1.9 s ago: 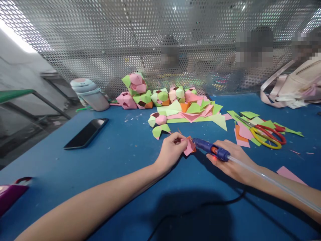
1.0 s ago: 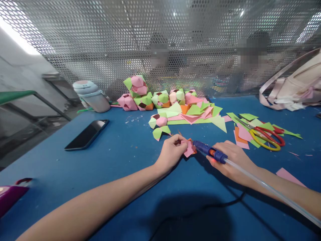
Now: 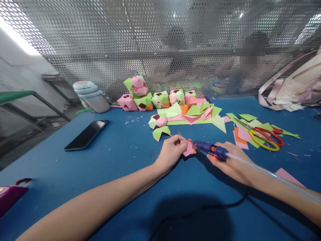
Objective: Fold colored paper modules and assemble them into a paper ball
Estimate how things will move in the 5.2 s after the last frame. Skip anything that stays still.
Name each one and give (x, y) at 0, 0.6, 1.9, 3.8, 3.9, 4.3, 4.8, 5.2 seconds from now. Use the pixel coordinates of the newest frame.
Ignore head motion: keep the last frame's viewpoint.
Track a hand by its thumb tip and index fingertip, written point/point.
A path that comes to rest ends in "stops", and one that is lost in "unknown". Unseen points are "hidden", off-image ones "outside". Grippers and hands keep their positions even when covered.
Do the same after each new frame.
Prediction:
blue hot glue gun: (211, 149) (210, 151) (212, 149) hidden (215, 137) stops
pink and orange paper module: (190, 149) (190, 149) (190, 148) (190, 150) (190, 150) (195, 156) (200, 162) (199, 160)
left hand: (187, 145)/(188, 145) (188, 146)/(188, 146) (187, 145)/(188, 145) (187, 146)/(187, 147) (187, 145)/(187, 146) (194, 151)/(193, 152) (197, 156)/(197, 157) (197, 154)/(197, 155)

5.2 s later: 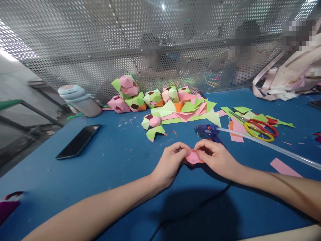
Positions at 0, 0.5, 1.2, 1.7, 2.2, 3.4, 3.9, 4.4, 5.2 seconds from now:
pink and orange paper module: (194, 157) (193, 161) (193, 161) (186, 158) (180, 152) (184, 157) (186, 158) (180, 145) (179, 143)
left hand: (191, 152)/(191, 153) (193, 152)/(191, 153) (192, 154)/(194, 152) (184, 150)/(185, 154) (178, 151)/(180, 150) (185, 146)/(184, 152) (187, 146)/(186, 153) (179, 136)/(180, 143) (179, 134)/(179, 140)
right hand: (199, 152)/(195, 153) (201, 155)/(193, 158) (195, 150)/(196, 156) (188, 149)/(189, 155) (185, 150)/(182, 151) (188, 149)/(186, 153) (188, 150)/(187, 155) unknown

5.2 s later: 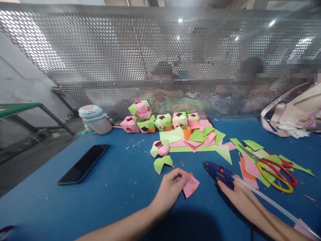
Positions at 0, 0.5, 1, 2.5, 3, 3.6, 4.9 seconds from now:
blue hot glue gun: (221, 174) (218, 195) (214, 196) (216, 199) (218, 192) (217, 192) (220, 168)
right hand: (220, 180)/(219, 179) (218, 202)/(218, 199) (218, 203)/(216, 201) (218, 205)/(219, 205) (218, 199)/(223, 205) (217, 200)/(224, 209) (218, 173)/(220, 173)

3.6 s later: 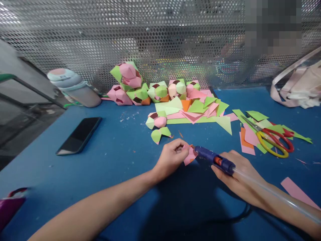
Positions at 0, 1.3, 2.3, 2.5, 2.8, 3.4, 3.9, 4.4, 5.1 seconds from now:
blue hot glue gun: (215, 159) (219, 138) stops
pink and orange paper module: (190, 155) (187, 151) (194, 162) (195, 163) (194, 162) (193, 165) (195, 168) (195, 169) (192, 167)
left hand: (188, 149)/(189, 151) (186, 146)/(185, 146) (193, 158)/(192, 158) (192, 157)/(192, 157) (191, 155)/(191, 157) (193, 159)/(193, 158) (192, 160)/(193, 163) (193, 160)/(193, 161) (189, 162)/(191, 162)
right hand: (215, 165)/(221, 172) (217, 143)/(218, 142) (196, 158)/(198, 158) (198, 159)/(199, 160) (199, 158)/(197, 158) (200, 162)/(196, 164) (199, 160)/(198, 166) (198, 162)/(197, 167) (197, 164)/(195, 166)

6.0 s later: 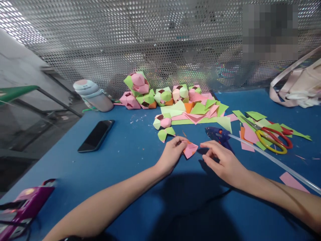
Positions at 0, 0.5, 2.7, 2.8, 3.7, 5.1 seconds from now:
blue hot glue gun: (219, 135) (219, 135) (132, 130) stops
pink and orange paper module: (190, 150) (188, 137) stops
left hand: (188, 143)/(190, 142) (188, 142)/(187, 128) unknown
right hand: (205, 157)/(200, 148) (237, 160)/(240, 162) (136, 146)/(139, 143) (146, 153)/(145, 149) (226, 125)/(226, 125) (205, 115)/(199, 113)

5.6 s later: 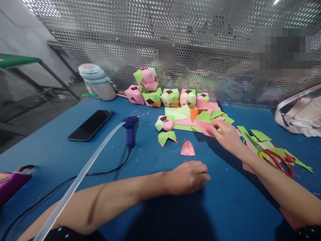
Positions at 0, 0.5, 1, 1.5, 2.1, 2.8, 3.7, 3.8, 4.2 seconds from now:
pink folded paper triangle: (206, 128) (206, 145) (206, 149) stops
green folded paper sheet: (203, 117) (203, 117) (203, 117) (205, 118) (203, 152) (207, 170) (203, 171) (203, 174) (208, 172)
left hand: (206, 182)/(208, 182) (189, 146)/(193, 140) (188, 141)/(194, 138) (190, 140)/(196, 136) (203, 154)/(205, 149) (203, 164)/(203, 162) (200, 164)/(201, 164) (198, 167)/(202, 166) (200, 161)/(199, 163)
right hand: (211, 127)/(212, 130) (218, 148)/(217, 150) (217, 138)/(214, 136) (213, 122)/(211, 122) (219, 171)/(211, 163) (215, 163)/(213, 154) (211, 168)/(212, 166) (212, 169)/(210, 164) (213, 167)/(211, 156)

